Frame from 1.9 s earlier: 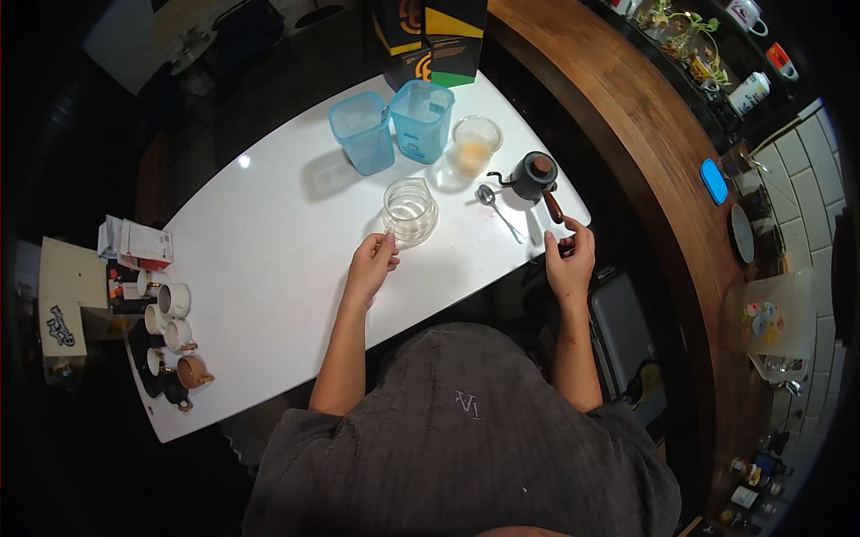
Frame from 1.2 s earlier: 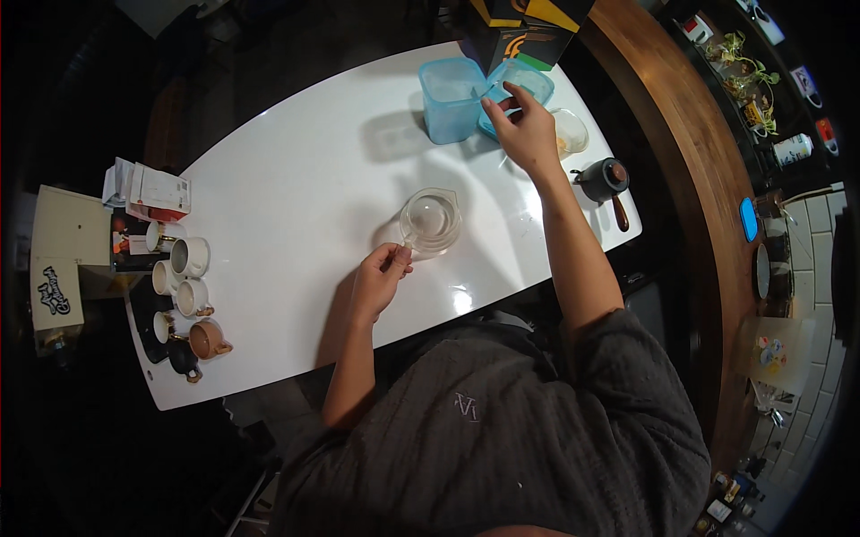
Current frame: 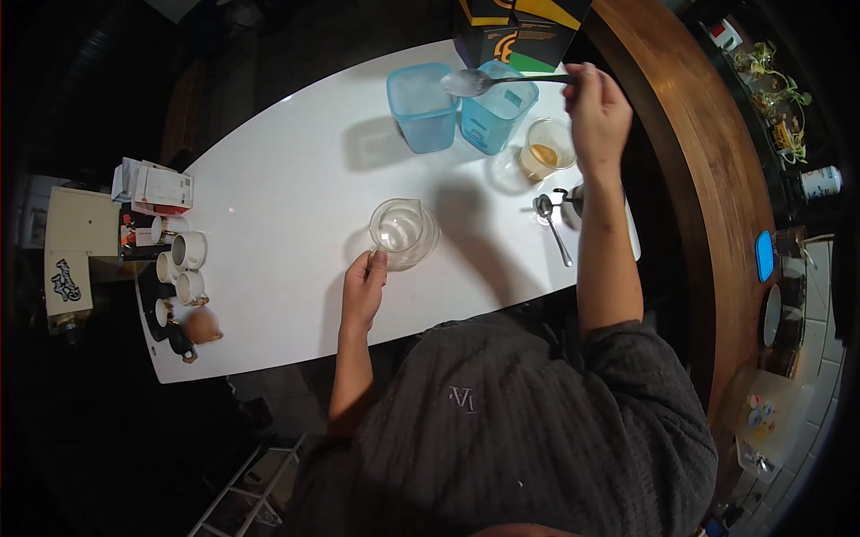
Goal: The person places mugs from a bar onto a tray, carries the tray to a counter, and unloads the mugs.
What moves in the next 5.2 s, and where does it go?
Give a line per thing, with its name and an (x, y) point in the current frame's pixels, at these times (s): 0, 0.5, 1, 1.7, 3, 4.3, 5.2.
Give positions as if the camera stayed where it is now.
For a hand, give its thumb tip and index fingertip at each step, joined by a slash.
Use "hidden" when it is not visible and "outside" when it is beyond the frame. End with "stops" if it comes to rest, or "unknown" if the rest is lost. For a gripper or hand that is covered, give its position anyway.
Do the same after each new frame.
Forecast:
clear glass pitcher: (402, 232) (434, 230) (422, 238) (417, 221) (450, 234) (496, 236) (509, 239)
long-handled metal spoon: (513, 81) (530, 93) (511, 99) (552, 85) (519, 109) (525, 89) hidden
black gooseneck kettle: (574, 205) (574, 205) (574, 205) (574, 205) (574, 205) (606, 199) (605, 191)
left hand: (381, 250)/(384, 272) (410, 248)/(410, 273) (399, 259)/(403, 282) (390, 235)/(395, 262) (427, 250)/(427, 272) (475, 252)/(471, 272) (495, 257)/(487, 279)
right hand: (584, 66)/(566, 69) (560, 73)/(552, 77) (527, 72)/(527, 84) (613, 73)/(595, 79) (531, 89)/(536, 93) (621, 224)/(603, 231) (619, 235)/(609, 231)

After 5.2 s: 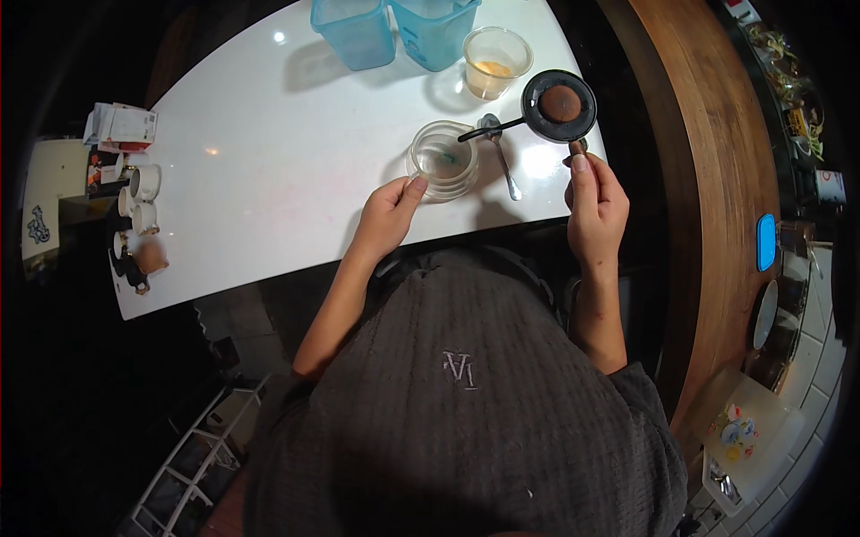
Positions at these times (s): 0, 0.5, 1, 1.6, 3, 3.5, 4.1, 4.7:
clear glass pitcher: (442, 160) (445, 158) (452, 157) (438, 146) (441, 152) (456, 158) (460, 145) (453, 145)
black gooseneck kettle: (559, 106) (555, 99) (558, 96) (561, 92) (559, 85) (556, 86) (558, 89) (559, 94)
left hand: (421, 178)/(414, 206) (428, 175)/(419, 202) (431, 174)/(433, 196) (418, 170)/(415, 197) (417, 171)/(413, 195) (428, 173)/(423, 200) (432, 163)/(429, 192) (424, 165)/(425, 191)

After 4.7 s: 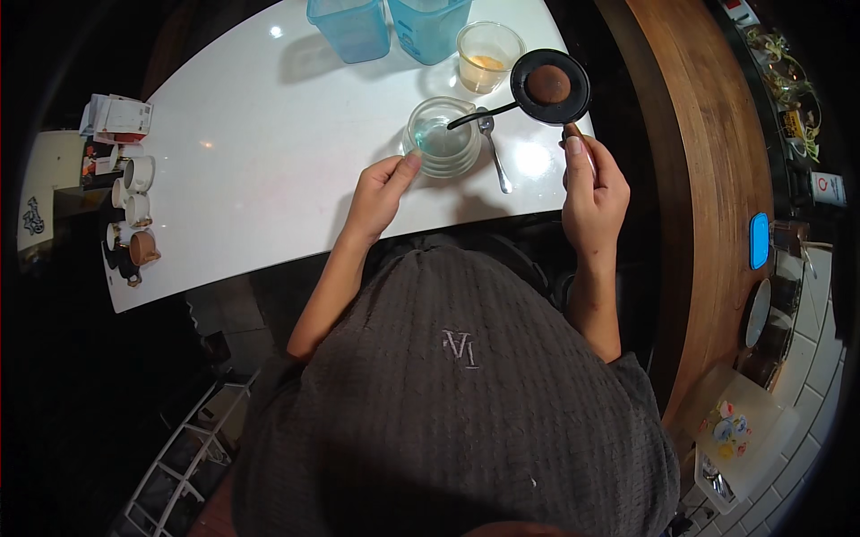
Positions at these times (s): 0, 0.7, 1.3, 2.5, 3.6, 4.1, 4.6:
clear glass pitcher: (443, 137) (457, 150) (459, 157) (425, 139) (412, 135) stops
black gooseneck kettle: (550, 86) (554, 92) (555, 98) (559, 118) stops
small metal spoon: (494, 149) (494, 149) (494, 149) (494, 149) (465, 130) (442, 125) (426, 143)
left hand: (414, 156)/(415, 183) (426, 166)/(427, 191) (427, 170)/(425, 196) (399, 157)/(394, 187) (376, 164)/(380, 168) (367, 166)/(374, 174) (374, 157)/(378, 162)
right hand: (572, 142)/(566, 134) (576, 150)/(570, 141) (575, 156)/(571, 147) (590, 177)/(563, 172) (498, 125)/(499, 118) (446, 123)/(446, 114) (429, 129)/(433, 124)

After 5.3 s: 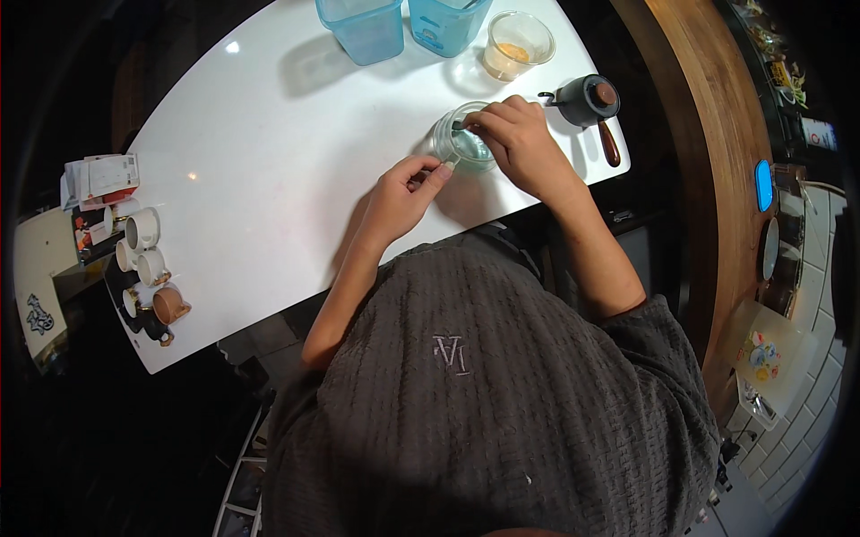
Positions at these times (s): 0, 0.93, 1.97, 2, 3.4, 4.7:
clear glass pitcher: (464, 137) (465, 139) (466, 137) (466, 138) (467, 141) (452, 150)
small metal spoon: (465, 126) (483, 134) (467, 125) (469, 121) (477, 134) (461, 132)
left hand: (446, 171)/(443, 172) (445, 174)/(443, 174) (445, 174)/(443, 175) (445, 174)/(443, 175) (433, 172)/(434, 169) (392, 177)/(398, 177)
right hand: (479, 136)/(472, 128) (485, 125)/(484, 119) (481, 128)/(481, 127) (482, 127)/(482, 124) (486, 112)/(486, 101) outside

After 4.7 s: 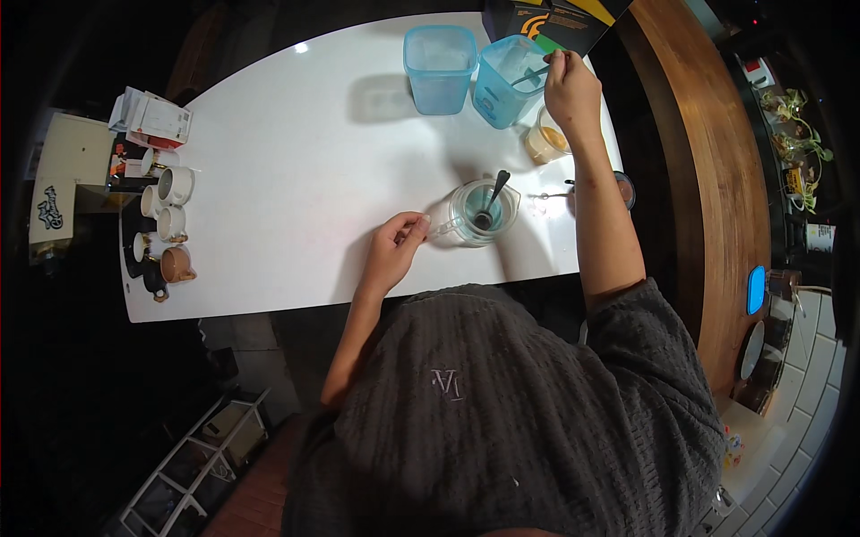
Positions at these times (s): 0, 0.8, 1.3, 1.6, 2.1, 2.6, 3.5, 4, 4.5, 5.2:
clear glass pitcher: (480, 212) (482, 211) (466, 188) (460, 178) (440, 178) (419, 194) (427, 184) (435, 166) (422, 179) (412, 189)
long-handled metal spoon: (532, 75) (577, 72) (580, 135) (536, 172) (593, 87) (530, 79) (571, 70) (524, 145) (561, 74) (539, 77)
left hand: (423, 221)/(426, 223) (446, 231)/(446, 229) (445, 210)/(440, 228) (437, 200)/(433, 220) (419, 207)/(417, 225) (402, 225)/(400, 244) (404, 211)/(405, 231) (412, 193)/(414, 210) (399, 212)/(401, 227) (395, 221)/(397, 238)
right hand: (555, 52)/(550, 60) (646, 75)/(624, 75) (670, 163)/(643, 150) (613, 215)/(597, 198) (665, 129)/(650, 113) (550, 58)/(547, 64) (640, 74)/(623, 75) (617, 172)/(596, 160) (602, 67)/(594, 65) (568, 58)/(562, 67)

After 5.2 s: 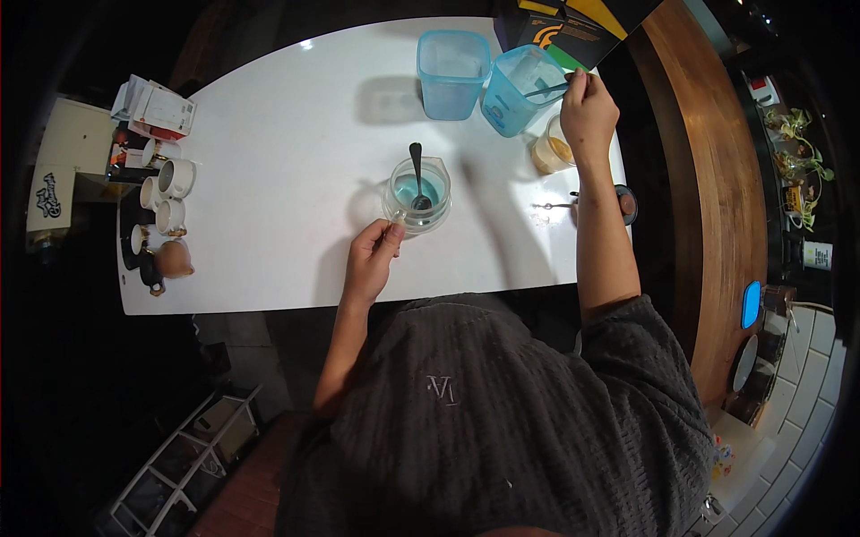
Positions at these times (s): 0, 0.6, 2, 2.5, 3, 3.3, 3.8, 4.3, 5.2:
clear glass pitcher: (418, 195) (425, 193) (414, 202) (415, 219) (414, 213) (420, 204) (433, 181) (431, 179) (460, 225)
long-handled metal spoon: (550, 89) (578, 84) (583, 83) (543, 83) (557, 87) (570, 86) (595, 106) (577, 132) (555, 94)
left hand: (399, 226)/(400, 242) (404, 222)/(406, 241) (391, 238)/(392, 255) (389, 257)/(392, 270) (389, 247)/(391, 263) (394, 237)/(395, 255) (405, 210)/(407, 230) (403, 210)/(404, 228) (425, 247)/(424, 260)
right hand: (579, 71)/(573, 79) (642, 83)/(624, 85) (643, 88)/(631, 82) (561, 63)/(561, 65) (594, 70)/(585, 75) (626, 80)/(613, 82) (677, 133)/(655, 123) (656, 197)/(643, 175) (582, 102)/(596, 103)

